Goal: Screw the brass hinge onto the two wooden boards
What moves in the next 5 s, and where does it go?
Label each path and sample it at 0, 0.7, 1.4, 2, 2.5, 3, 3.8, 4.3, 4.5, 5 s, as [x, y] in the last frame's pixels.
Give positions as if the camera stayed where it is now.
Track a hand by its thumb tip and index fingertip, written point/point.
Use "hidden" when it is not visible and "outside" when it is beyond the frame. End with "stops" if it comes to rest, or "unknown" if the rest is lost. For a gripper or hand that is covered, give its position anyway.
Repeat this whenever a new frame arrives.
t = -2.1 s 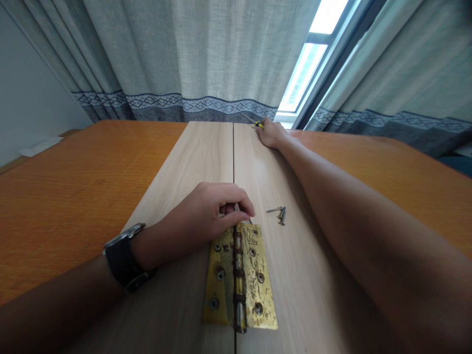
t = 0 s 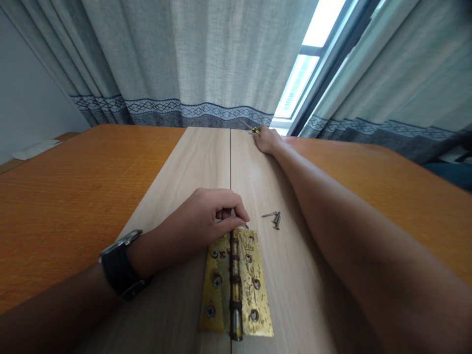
yellow and black screwdriver: [254, 131] [254, 131] [255, 131] [255, 131] [255, 131] [254, 131] [317, 149] [351, 163] [350, 164] [345, 166]
left hand: [241, 220]/[244, 226] [241, 219]/[244, 226] [241, 219]/[244, 226] [241, 220]/[244, 227] [242, 220]/[244, 227] [242, 219]/[248, 225] [254, 234]/[257, 241] [254, 239]/[263, 242] [251, 237]/[269, 236] [248, 235]/[282, 234]
right hand: [253, 135]/[257, 132] [254, 135]/[258, 131] [254, 135]/[257, 132] [254, 135]/[258, 131] [254, 136]/[258, 132] [254, 135]/[257, 133] [315, 151]/[306, 157] [355, 171]/[331, 172] [354, 173]/[331, 173] [348, 175]/[326, 175]

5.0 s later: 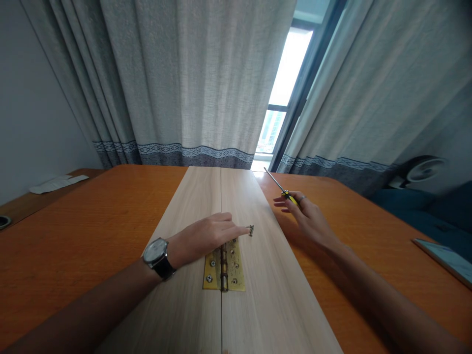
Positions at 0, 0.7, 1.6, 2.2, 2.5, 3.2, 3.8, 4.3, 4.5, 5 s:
yellow and black screwdriver: [285, 194] [288, 193] [251, 202] [248, 205] [249, 205] [239, 205] [248, 204] [243, 205] [244, 208] [239, 208]
left hand: [232, 235]/[250, 233] [237, 238]/[242, 233] [238, 240]/[237, 239] [238, 240]/[237, 239] [239, 241]/[238, 240] [239, 240]/[238, 241] [238, 240]/[238, 240] [242, 228]/[243, 240] stops
right hand: [285, 199]/[279, 199] [290, 198]/[298, 193] [259, 179]/[251, 188] [259, 184]/[249, 192] [262, 183]/[250, 192] [244, 186]/[232, 183] [259, 179]/[251, 188] [232, 192]/[234, 186] [248, 190]/[239, 196] [240, 191]/[229, 195]

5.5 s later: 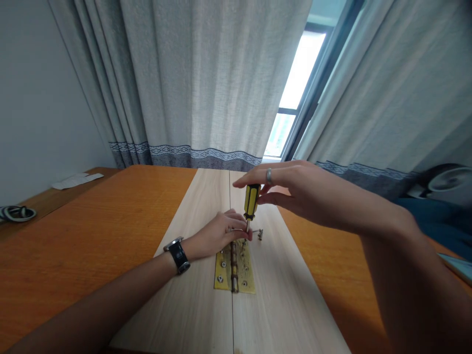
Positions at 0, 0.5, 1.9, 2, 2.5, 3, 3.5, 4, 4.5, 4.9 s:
yellow and black screwdriver: [249, 214] [251, 210] [252, 212] [253, 213] [257, 215] [253, 215] [256, 219] [259, 221] [257, 221] [256, 225]
right hand: [252, 198]/[231, 187] [251, 191]/[247, 184] [247, 194]/[247, 175] [255, 198]/[246, 167] [253, 196]/[252, 179] [258, 189]/[248, 176] [264, 201]/[250, 179] [258, 200]/[257, 193] [259, 203]/[258, 188] [265, 205]/[253, 188]

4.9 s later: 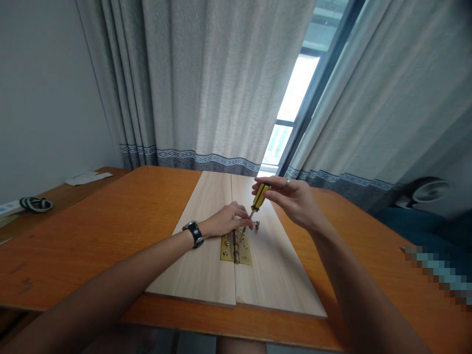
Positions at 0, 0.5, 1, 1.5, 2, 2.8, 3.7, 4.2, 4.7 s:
yellow and black screwdriver: [255, 207] [253, 206] [252, 207] [252, 205] [253, 206] [249, 213] [257, 212] [256, 213] [286, 188]
left hand: [254, 222]/[253, 230] [252, 216]/[254, 224] [252, 220]/[254, 226] [251, 222]/[252, 229] [251, 224]/[250, 231] [250, 224]/[251, 233] [248, 225]/[251, 228] [251, 224]/[251, 231] [254, 222]/[253, 220]
right hand: [261, 192]/[253, 181] [258, 191]/[252, 181] [253, 198]/[256, 184] [254, 194]/[249, 178] [255, 193]/[251, 178] [254, 201]/[250, 179] [262, 202]/[261, 188] [259, 202]/[254, 193] [309, 165]/[300, 165]

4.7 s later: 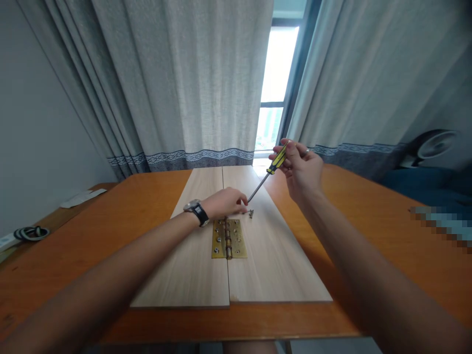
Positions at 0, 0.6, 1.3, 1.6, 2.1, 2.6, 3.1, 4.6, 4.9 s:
yellow and black screwdriver: [271, 170] [272, 171] [249, 188] [242, 193] [237, 196] [237, 198] [234, 200] stops
small metal screw: [247, 210] [243, 216] [236, 224] [236, 226] [236, 226] [235, 228] [233, 232] stops
left hand: [248, 212]/[247, 210] [234, 213]/[234, 214] [236, 230]/[237, 231] [236, 231]/[237, 231] [237, 231]/[236, 231] [239, 231]/[241, 229] [241, 214]/[244, 220] [239, 220]/[244, 225] [240, 220]/[245, 226]
right hand: [289, 139]/[283, 142] [287, 144]/[284, 152] [257, 158]/[254, 155] [246, 167]/[245, 161] [242, 174]/[238, 153] [233, 183]/[234, 169] [241, 177]/[234, 166] [236, 183]/[228, 162] [238, 183]/[231, 169]

